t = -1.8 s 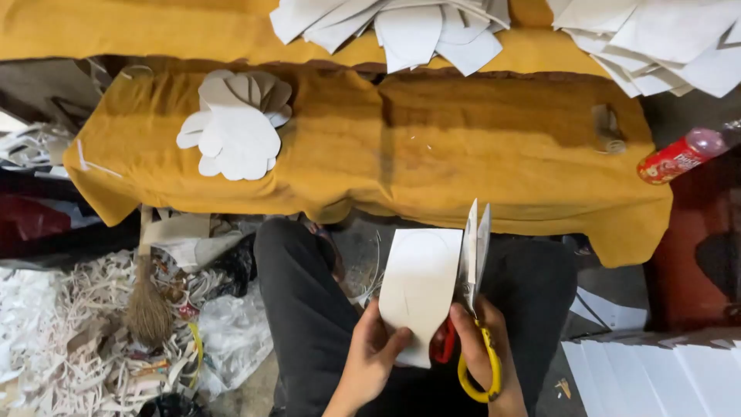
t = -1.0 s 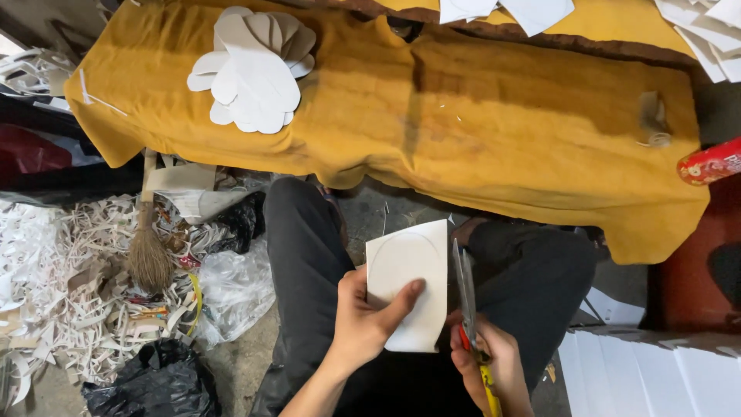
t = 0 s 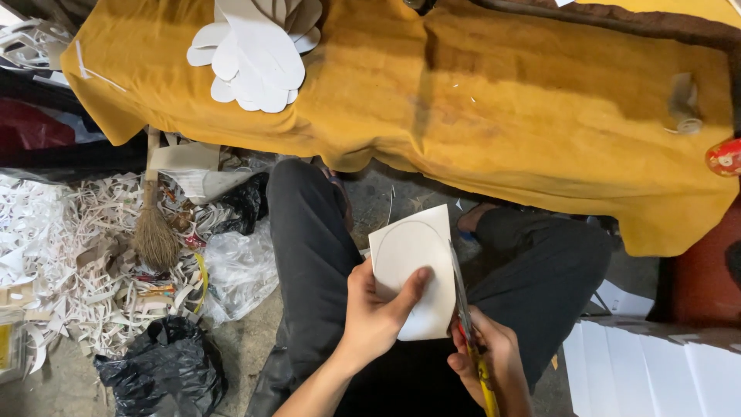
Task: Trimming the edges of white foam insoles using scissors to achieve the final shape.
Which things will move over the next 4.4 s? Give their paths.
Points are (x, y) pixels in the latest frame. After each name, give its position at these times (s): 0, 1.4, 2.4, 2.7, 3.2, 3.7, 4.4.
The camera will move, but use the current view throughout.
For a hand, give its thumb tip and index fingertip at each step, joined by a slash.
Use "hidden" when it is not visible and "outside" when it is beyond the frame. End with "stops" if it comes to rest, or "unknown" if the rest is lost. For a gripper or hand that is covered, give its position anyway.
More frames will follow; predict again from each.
scissors with yellow and red handles: (467, 324) (467, 322) (473, 324) (476, 328) (480, 327) (487, 324) (468, 320)
white foam insole: (413, 273) (427, 292) (421, 301) (415, 304) (408, 308) (406, 294) (388, 273)
left hand: (423, 269)/(422, 263) (436, 278)/(402, 305) (442, 281)/(421, 298) (438, 283)/(387, 289) (441, 288)/(405, 295) (354, 239)/(388, 266) (458, 263)/(457, 306)
right hand: (450, 352)/(454, 343) (451, 365)/(453, 329) (452, 369)/(457, 326) (451, 370)/(465, 332) (449, 369)/(468, 324) (459, 356)/(471, 323) (439, 356)/(449, 324)

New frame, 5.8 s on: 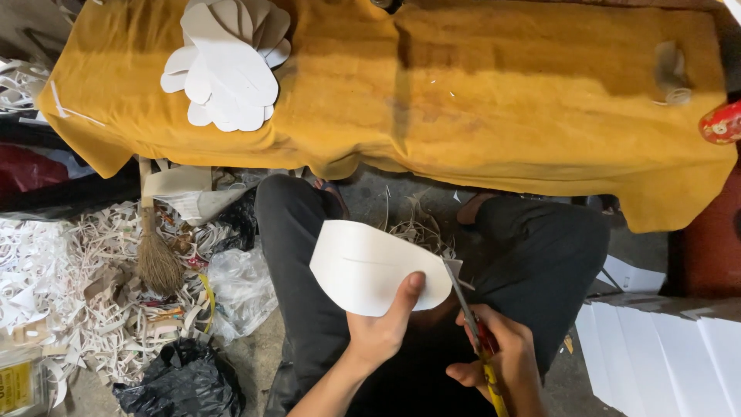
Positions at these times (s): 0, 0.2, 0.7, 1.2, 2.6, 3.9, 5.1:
white foam insole: (377, 269) (370, 264) (368, 263) (354, 248) (369, 236) (382, 247) (395, 259)
left hand: (418, 279)/(414, 273) (420, 280)/(413, 264) (418, 280)/(414, 271) (432, 290)/(404, 226) (415, 274)/(414, 257) (415, 287)/(401, 264) (420, 295)/(397, 242)
right hand: (443, 364)/(460, 328) (453, 371)/(461, 322) (450, 363)/(464, 328) (458, 372)/(469, 326) (457, 368)/(473, 334) (458, 375)/(450, 351) (451, 376)/(453, 350)

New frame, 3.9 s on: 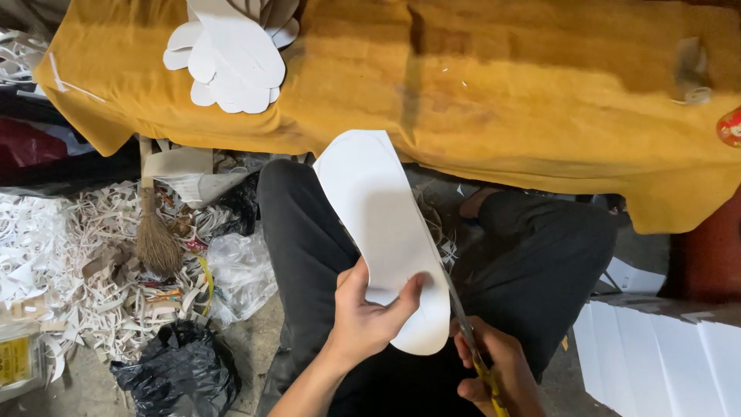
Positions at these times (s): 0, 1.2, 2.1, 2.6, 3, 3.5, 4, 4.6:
scissors with yellow and red handles: (468, 334) (470, 334) (474, 331) (465, 332) (457, 332) (464, 335) (465, 318) (460, 319)
white foam insole: (388, 237) (401, 250) (417, 240) (412, 249) (409, 271) (415, 277) (424, 280) (426, 284)
left hand: (421, 279)/(407, 255) (425, 288)/(404, 233) (407, 275)/(409, 247) (417, 260)/(424, 243) (415, 254)/(426, 254) (425, 277)/(424, 272) (434, 280)/(430, 279) (433, 272)/(434, 270)
right hand: (458, 369)/(450, 345) (451, 370)/(453, 344) (458, 376)/(457, 336) (432, 384)/(449, 338) (444, 340)/(439, 339) (447, 342)/(434, 348) (461, 342)/(448, 342) (457, 358)/(446, 335)

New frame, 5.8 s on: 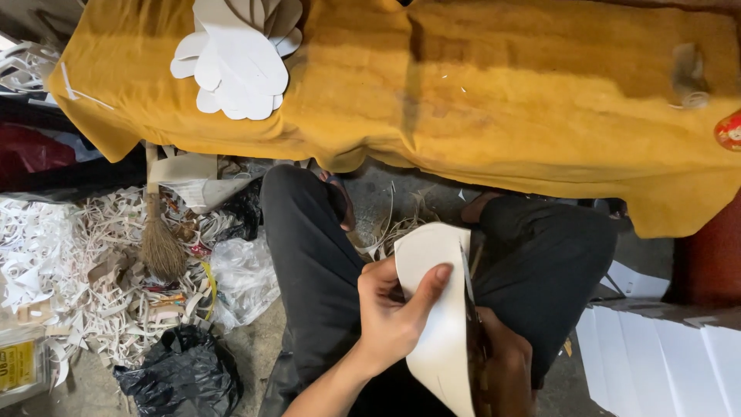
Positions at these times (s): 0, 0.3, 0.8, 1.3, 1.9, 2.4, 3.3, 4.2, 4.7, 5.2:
scissors with yellow and red handles: (472, 319) (472, 321) (476, 327) (477, 327) (488, 330) (494, 326) (474, 312) (472, 329) (477, 328) (484, 324)
white foam insole: (440, 307) (440, 307) (434, 316) (422, 319) (400, 322) (396, 327) (412, 249) (392, 255) (384, 250) (396, 236)
left hand: (445, 266)/(423, 303) (442, 258)/(430, 289) (445, 268)/(440, 288) (448, 279)/(419, 311) (445, 297)/(427, 310) (449, 304)/(453, 307) (451, 315)/(456, 306) (435, 267)/(438, 277) (438, 270)/(437, 277) (445, 270)/(443, 279)
right hand: (480, 338)/(456, 325) (473, 329)/(452, 336) (473, 349)/(461, 331) (449, 370)/(465, 330) (455, 376)/(476, 321) (453, 371)/(487, 311) (436, 346)/(458, 310) (441, 361)/(459, 333) (448, 361)/(465, 328) (451, 360)/(473, 322)

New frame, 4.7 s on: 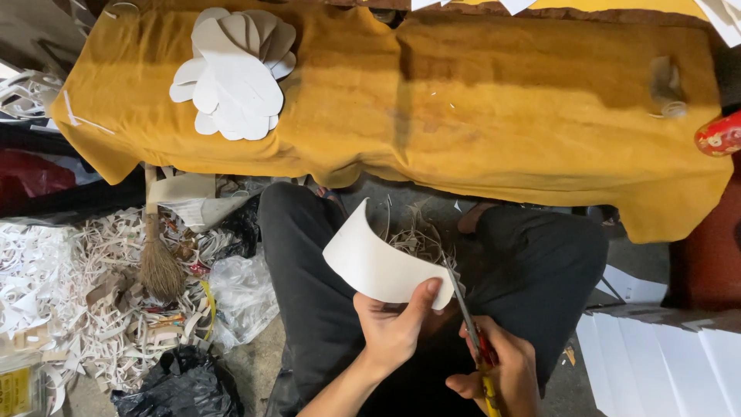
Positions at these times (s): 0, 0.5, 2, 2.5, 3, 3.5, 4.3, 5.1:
scissors with yellow and red handles: (475, 338) (482, 335) (454, 243) (443, 236) (421, 256) (403, 273) (476, 302) (475, 354)
white foam insole: (380, 264) (391, 251) (234, 58) (223, 61) stops
white foam insole blank with traced outline: hidden hidden outside outside outside outside (421, 307) (380, 356)
left hand: (433, 282)/(432, 289) (439, 282)/(438, 291) (256, 86)/(180, 43) outside outside outside (418, 331)/(424, 300) (375, 352)/(373, 310)
right hand: (447, 373)/(463, 339) (450, 372)/(471, 332) (443, 261)/(445, 266) outside unknown

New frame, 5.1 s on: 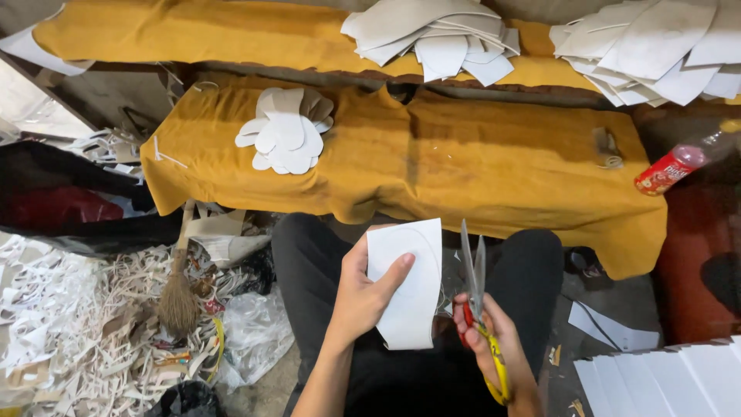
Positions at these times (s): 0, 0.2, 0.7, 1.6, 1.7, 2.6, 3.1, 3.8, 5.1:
scissors with yellow and red handles: (477, 313) (464, 306) (463, 295) (479, 272) (476, 276) (464, 298) (460, 288) (464, 289) (468, 296)
white foam insole blank with traced outline: (408, 281) (394, 261) (410, 246) (430, 206) (426, 205) (419, 236) (419, 240) (426, 249) (424, 247)
left hand: (409, 253)/(406, 237) (395, 236)/(389, 221) (403, 222)/(399, 209) (437, 191)/(412, 180) (434, 193)/(408, 181) (426, 227)/(400, 219) (429, 231)/(420, 240) (435, 238)/(429, 239) (432, 228)/(410, 244)
right hand: (467, 326)/(457, 297) (454, 329)/(447, 304) (454, 308)/(449, 291) (478, 270)/(466, 271) (477, 267)/(463, 272) (452, 313)/(450, 306) (450, 299)/(450, 299) (455, 300)/(449, 297) (456, 311)/(459, 307)

